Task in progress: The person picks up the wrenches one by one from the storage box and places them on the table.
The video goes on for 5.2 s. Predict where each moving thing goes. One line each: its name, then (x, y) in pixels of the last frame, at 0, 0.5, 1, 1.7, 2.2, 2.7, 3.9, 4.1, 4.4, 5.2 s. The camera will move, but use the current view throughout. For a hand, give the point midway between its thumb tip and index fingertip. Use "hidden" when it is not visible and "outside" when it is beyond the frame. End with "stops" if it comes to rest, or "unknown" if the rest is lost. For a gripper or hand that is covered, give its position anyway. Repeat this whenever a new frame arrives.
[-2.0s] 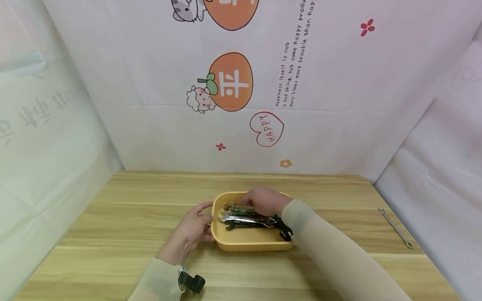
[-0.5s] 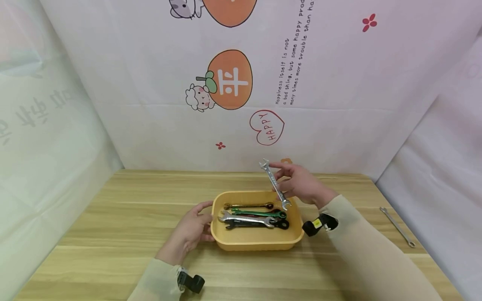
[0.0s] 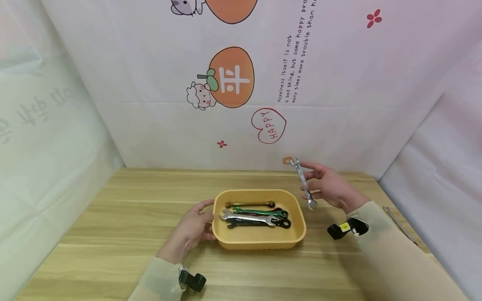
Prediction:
medium silver open-end wrench: (304, 183) (332, 202) (355, 218) (378, 227) (384, 228) hidden (389, 230) stops
right hand: (307, 174) (336, 193) (359, 208) (382, 221) (392, 223) unknown

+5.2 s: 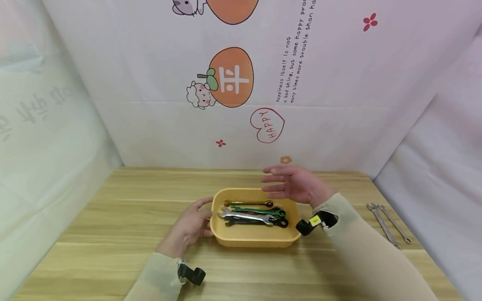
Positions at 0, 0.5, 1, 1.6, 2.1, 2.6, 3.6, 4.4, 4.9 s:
right hand: (273, 171) (250, 192) (242, 207) (243, 210) (244, 213) stops

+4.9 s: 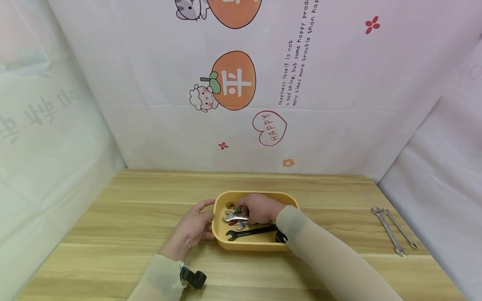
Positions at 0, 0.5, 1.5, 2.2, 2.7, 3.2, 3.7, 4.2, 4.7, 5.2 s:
large silver open-end wrench: (249, 219) (250, 220) (256, 211) (268, 198) (284, 191) (309, 204) (326, 226) (345, 234) (367, 232) (375, 230)
right hand: (248, 216) (247, 217) (252, 205) (266, 187) (285, 178) (310, 190) (326, 211) (344, 221) (367, 220) (379, 221)

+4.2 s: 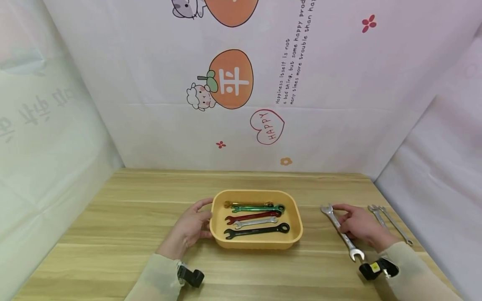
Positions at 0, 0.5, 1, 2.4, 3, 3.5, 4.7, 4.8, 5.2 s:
large silver open-end wrench: (342, 232) (364, 230) (372, 228) stops
right hand: (341, 219) (364, 218) (375, 219) (380, 219) (354, 191) (323, 173) (257, 206) (255, 210) (252, 219)

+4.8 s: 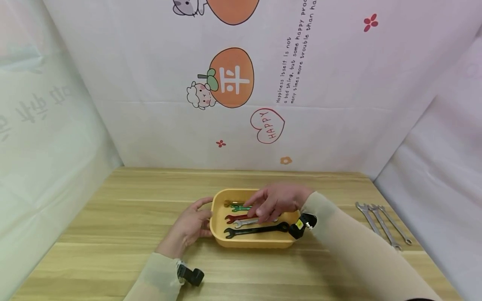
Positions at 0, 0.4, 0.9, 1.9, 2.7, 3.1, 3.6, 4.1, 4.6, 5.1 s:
right hand: (256, 210) (252, 218) (251, 218) (253, 215) (251, 225) (253, 221) (263, 220) (262, 221) (259, 223) (254, 227)

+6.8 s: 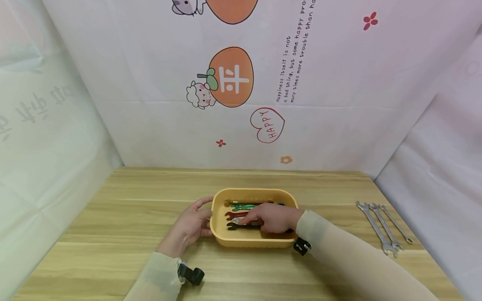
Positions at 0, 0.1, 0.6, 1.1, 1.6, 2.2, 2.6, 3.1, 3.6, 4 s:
black ratchet combination wrench: (260, 227) (260, 227) (260, 222) (266, 211) (273, 200) (298, 191) (321, 211) (333, 226) (344, 227) (354, 226)
right hand: (255, 227) (255, 226) (257, 221) (262, 205) (270, 192) (299, 179) (320, 198) (331, 213) (343, 216) (354, 214)

